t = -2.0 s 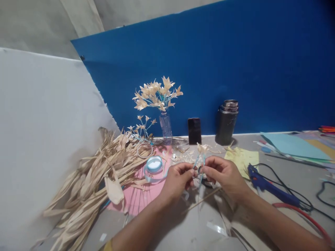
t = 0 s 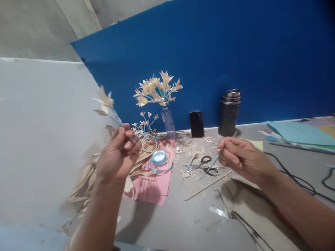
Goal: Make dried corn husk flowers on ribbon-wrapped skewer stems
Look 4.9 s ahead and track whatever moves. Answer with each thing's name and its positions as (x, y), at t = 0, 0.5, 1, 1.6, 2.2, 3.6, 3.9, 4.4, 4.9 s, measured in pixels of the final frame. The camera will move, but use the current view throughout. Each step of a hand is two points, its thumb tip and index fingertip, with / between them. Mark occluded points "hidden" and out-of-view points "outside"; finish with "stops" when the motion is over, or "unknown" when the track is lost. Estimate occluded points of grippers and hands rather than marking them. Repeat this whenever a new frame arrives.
sprig of corn husk flowers on blue stems: (114, 115) (151, 131) (192, 139) (195, 153) (198, 151) (205, 159) (202, 155) (198, 153) (206, 162)
left hand: (125, 126)/(125, 126) (158, 139)/(158, 141) (198, 149)/(197, 153) (200, 154)/(202, 163) (199, 161)/(202, 165) (208, 167)/(204, 171) (205, 159)/(201, 169) (201, 158)/(199, 165) (209, 171)/(206, 175)

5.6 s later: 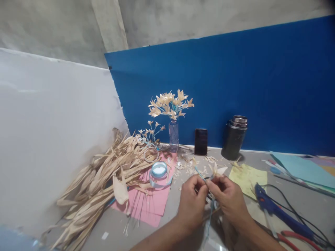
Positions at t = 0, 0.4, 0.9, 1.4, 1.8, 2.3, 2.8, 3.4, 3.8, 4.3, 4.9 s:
sprig of corn husk flowers on blue stems: (205, 176) (210, 173) (208, 177) (208, 177) (211, 179) (205, 173) (206, 174) (189, 161) (195, 164) (202, 169) (199, 170)
single corn husk flower on blue stem: (210, 218) (210, 218) (210, 218) (210, 218) (210, 218) (210, 218) (210, 218) (210, 218) (210, 218) (223, 163) (222, 168)
left hand: (207, 185)/(205, 192) (207, 181)/(214, 191) (216, 192)/(208, 196) (209, 184)/(216, 195) (213, 192)/(217, 205) (208, 180)/(209, 192) (208, 187)/(211, 201) (197, 168)/(198, 174) (200, 172)/(201, 179) (205, 177)/(204, 187) (208, 179)/(209, 183)
right hand: (206, 179)/(211, 186) (213, 172)/(215, 179) (208, 178)/(213, 184) (210, 174)/(212, 182) (212, 178)/(212, 183) (210, 175)/(207, 174) (207, 175)/(212, 186) (216, 173)/(219, 179) (216, 186)/(219, 191) (225, 164)/(229, 169) (217, 169)/(221, 180)

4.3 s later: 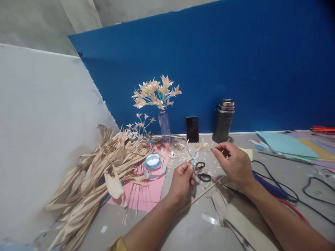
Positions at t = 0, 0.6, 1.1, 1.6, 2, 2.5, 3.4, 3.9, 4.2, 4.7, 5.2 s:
sprig of corn husk flowers on blue stems: (193, 156) (190, 158) (195, 158) (195, 159) (194, 160) (192, 161) (195, 160) (199, 158) (200, 158) (200, 157) (200, 155)
single corn husk flower on blue stem: (210, 148) (208, 153) (196, 157) (199, 157) (197, 158) (195, 158) (208, 159) (209, 159) (209, 160) (213, 157) (216, 155)
left hand: (196, 163)/(196, 172) (198, 164)/(200, 168) (201, 168)/(203, 177) (201, 170)/(198, 167) (201, 170)/(196, 169) (200, 171)/(196, 170) (197, 174)/(195, 169) (203, 174)/(197, 170) (202, 174)/(199, 171) (203, 173)/(201, 175) (204, 175)/(203, 176)
right hand: (214, 148)/(217, 153) (206, 154)/(210, 164) (196, 163)/(200, 172) (197, 162)/(202, 169) (196, 163)/(203, 171) (195, 167)/(203, 173) (195, 168)/(197, 170) (197, 167)/(201, 170) (199, 164)/(201, 170) (198, 162)/(201, 168) (200, 160)/(203, 165)

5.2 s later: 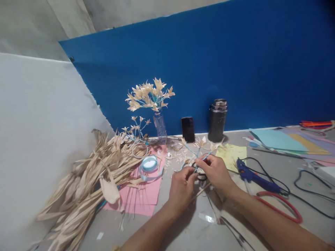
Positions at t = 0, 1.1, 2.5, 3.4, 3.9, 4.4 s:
sprig of corn husk flowers on blue stems: (195, 154) (199, 148) (199, 148) (185, 151) (174, 150) (171, 148)
single corn husk flower on blue stem: (208, 153) (211, 149) (211, 148) (193, 149) (181, 145) (179, 146)
left hand: (199, 174)/(198, 174) (201, 172)/(197, 167) (197, 167)/(198, 168) (190, 164)/(188, 169) (183, 164)/(180, 164) (180, 158)/(179, 160)
right hand: (195, 159)/(198, 164) (198, 153)/(202, 160) (197, 155)/(200, 160) (191, 167)/(194, 173) (222, 131)/(220, 132) (254, 134)/(258, 139)

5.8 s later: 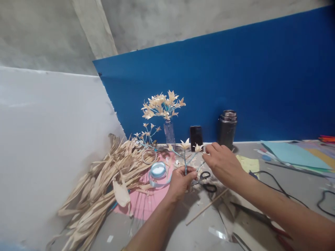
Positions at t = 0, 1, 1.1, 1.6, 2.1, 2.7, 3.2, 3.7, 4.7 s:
sprig of corn husk flowers on blue stems: (185, 158) (193, 160) (195, 163) (197, 163) (194, 162) (196, 162) (198, 162) (200, 161) (199, 166)
single corn husk flower on blue stem: (194, 155) (200, 158) (203, 160) (205, 163) (202, 162) (204, 162) (209, 161) stops
single corn husk flower on blue stem: (202, 164) (207, 157) (201, 160) (197, 160) (193, 160) (194, 160) (199, 159) (200, 160) (202, 169)
left hand: (197, 170)/(194, 172) (202, 178)/(203, 174) (207, 183)/(207, 176) (204, 175)/(205, 184) (201, 174)/(204, 171) (200, 175)/(200, 178) (200, 174)/(199, 177) (202, 173)/(199, 180) (202, 176)/(203, 181)
right hand: (209, 158)/(207, 163) (203, 172)/(205, 173) (202, 174)/(203, 176) (201, 176)/(203, 181) (198, 180)/(195, 181) (199, 180)/(196, 183) (198, 180)/(201, 185) (200, 179)/(201, 184) (201, 179)/(202, 187)

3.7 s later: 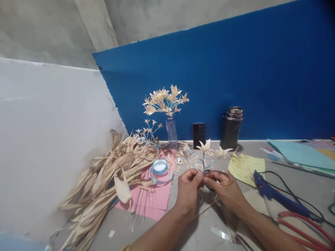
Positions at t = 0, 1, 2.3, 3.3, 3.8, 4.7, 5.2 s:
sprig of corn husk flowers on blue stems: (203, 160) (201, 164) (201, 158) (213, 165) (212, 165) (196, 159) (187, 157)
single corn husk flower on blue stem: (215, 160) (212, 161) (210, 160) (222, 166) (223, 166) (206, 158) (194, 154)
single corn husk flower on blue stem: (204, 158) (204, 167) (202, 156) (210, 166) (207, 161) (200, 156) (187, 154)
left hand: (205, 172)/(202, 179) (205, 175)/(205, 180) (201, 173)/(204, 179) (209, 181)/(209, 183) (212, 181)/(210, 192) (205, 173)/(202, 181) (199, 168)/(195, 177)
right hand: (203, 178)/(203, 183) (204, 177)/(204, 186) (208, 175)/(204, 175) (207, 171)/(211, 179) (207, 172)/(212, 176) (199, 188)/(203, 193) (201, 184)/(201, 185)

